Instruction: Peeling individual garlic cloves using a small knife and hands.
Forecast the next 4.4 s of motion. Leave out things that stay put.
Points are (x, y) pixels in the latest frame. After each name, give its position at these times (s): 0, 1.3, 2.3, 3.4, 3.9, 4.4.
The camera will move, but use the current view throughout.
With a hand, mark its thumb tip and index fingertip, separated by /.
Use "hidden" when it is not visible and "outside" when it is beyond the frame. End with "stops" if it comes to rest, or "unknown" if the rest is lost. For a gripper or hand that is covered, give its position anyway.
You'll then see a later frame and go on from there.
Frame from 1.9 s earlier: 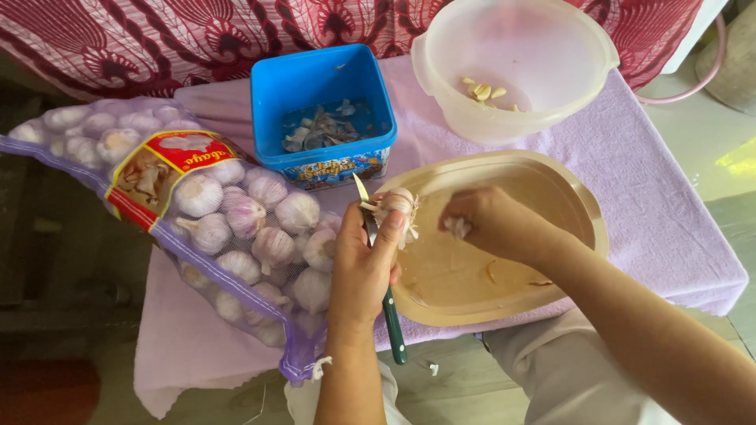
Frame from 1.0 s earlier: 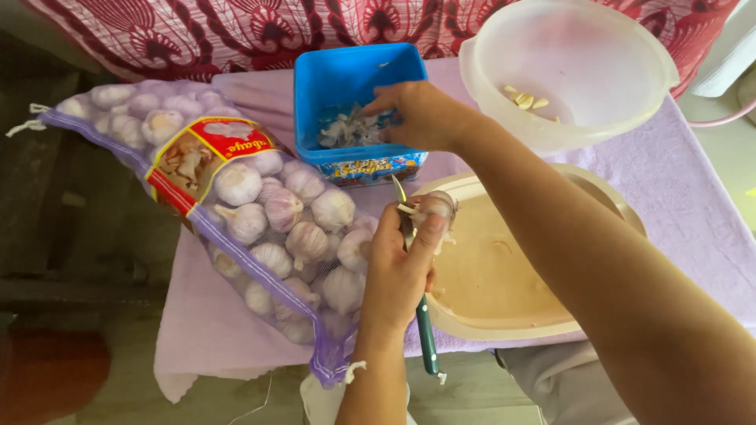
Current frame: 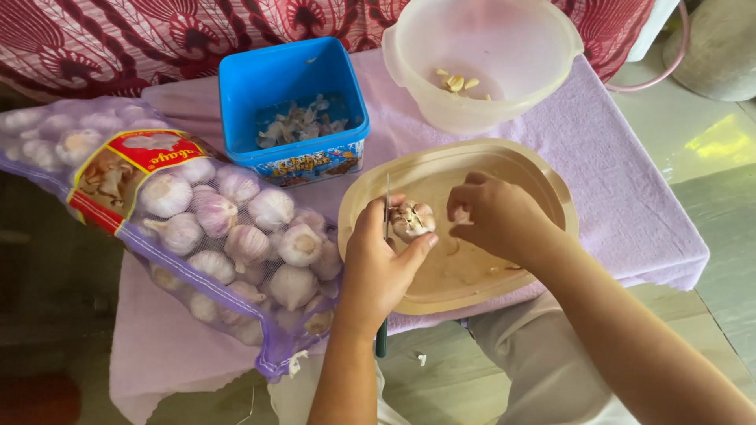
small green-handled knife: (385, 262) (393, 236) (404, 218) (418, 219) (402, 220) (430, 230)
garlic bulb: (412, 221) (427, 222) (423, 230) (428, 230) (425, 215) (454, 191)
left hand: (434, 238)/(399, 196) (433, 237)/(414, 200) (414, 231)/(411, 221) (414, 246)/(416, 228) (411, 221)/(407, 190) (434, 240)/(433, 188)
right hand: (453, 232)/(455, 216) (429, 223)/(419, 202) (416, 224)/(410, 209) (413, 236)/(408, 217) (429, 199)/(419, 197) (470, 168)/(441, 169)

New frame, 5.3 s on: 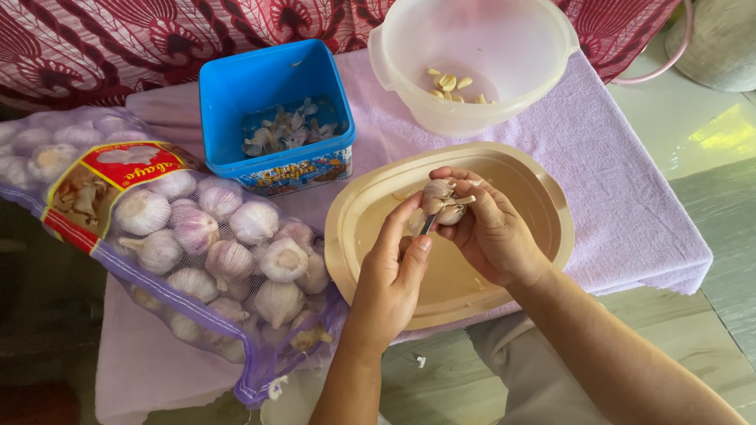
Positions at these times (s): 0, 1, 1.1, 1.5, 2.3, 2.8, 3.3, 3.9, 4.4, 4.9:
small green-handled knife: (421, 234) (374, 312) (365, 302) (360, 278) (372, 284) (355, 281) (353, 277) (361, 279) (372, 261) (378, 256)
garlic bulb: (443, 202) (425, 200) (420, 207) (401, 240) (420, 229) (426, 211) (432, 226) (429, 231) stops
garlic clove: hidden hidden hidden hidden (375, 236) (361, 228) (363, 225) (389, 232) (398, 238) (400, 238)
left hand: (423, 238)/(420, 194) (391, 236)/(385, 195) (384, 233)/(371, 197) (371, 224)/(375, 214) (407, 237)/(383, 211) (369, 236)/(370, 215) (371, 233)/(363, 201) (405, 247)/(378, 212) (410, 254)/(390, 213) (411, 254)/(395, 214)
right hand: (458, 182)/(435, 173) (450, 188)/(420, 170) (439, 194)/(411, 176) (423, 225)/(393, 205) (430, 211)/(413, 198) (422, 226)/(418, 181) (429, 239)/(426, 210) (465, 230)/(453, 223) (437, 250)/(423, 228) (435, 216)/(424, 206)

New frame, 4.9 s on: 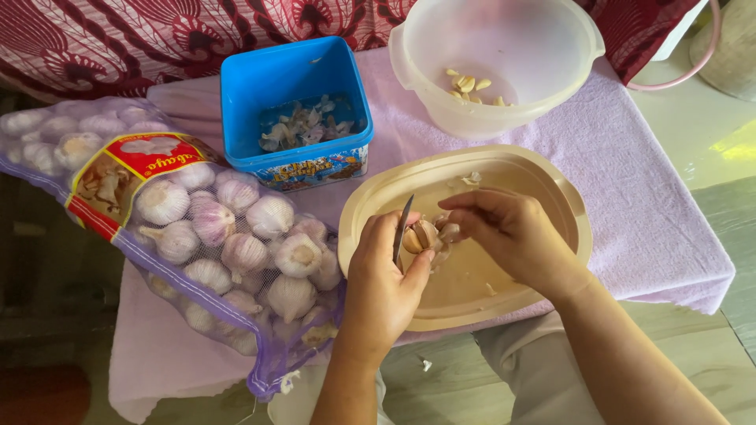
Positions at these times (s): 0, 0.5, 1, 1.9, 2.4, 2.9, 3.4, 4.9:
small green-handled knife: (396, 254) (389, 286) (389, 284) (433, 245) (434, 240) (434, 232) (395, 228) (431, 246)
garlic clove: (418, 237) (430, 233) (415, 235) (443, 218) (440, 218) (436, 220) (430, 224) (449, 222)
left hand: (428, 253)/(415, 212) (415, 232)/(418, 231) (409, 231)/(404, 219) (437, 254)/(441, 215) (437, 251)/(444, 218) (434, 244)/(438, 217) (399, 227)/(403, 200) (437, 255)/(445, 212)
right hand: (454, 217)/(443, 206) (428, 243)/(416, 221) (431, 234)/(417, 223) (453, 211)/(431, 200) (451, 217)/(431, 203) (447, 217)/(428, 203) (442, 216)/(426, 199) (455, 209)/(427, 208)

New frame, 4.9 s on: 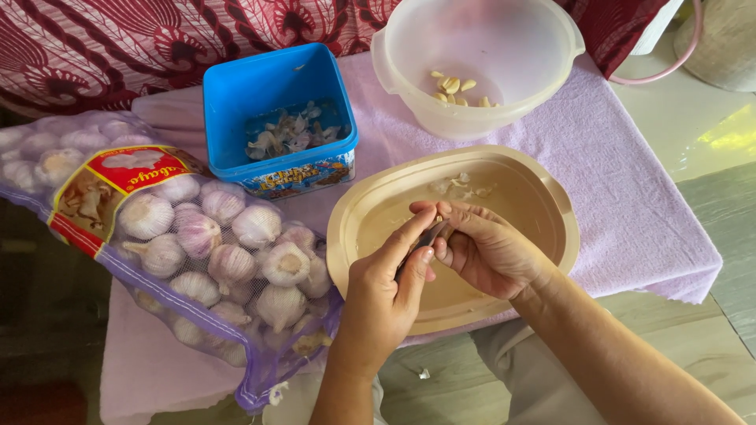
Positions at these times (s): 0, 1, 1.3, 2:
small green-handled knife: (419, 244) (406, 296) (404, 284) (413, 236)
garlic clove: (437, 220) (428, 212) (438, 200) (432, 211)
left hand: (425, 254)/(432, 210) (413, 231)/(418, 199) (392, 225)/(390, 192) (420, 240)/(424, 204)
right hand: (443, 207)/(416, 207) (427, 218)/(421, 198) (444, 198)/(430, 182) (432, 218)/(417, 191)

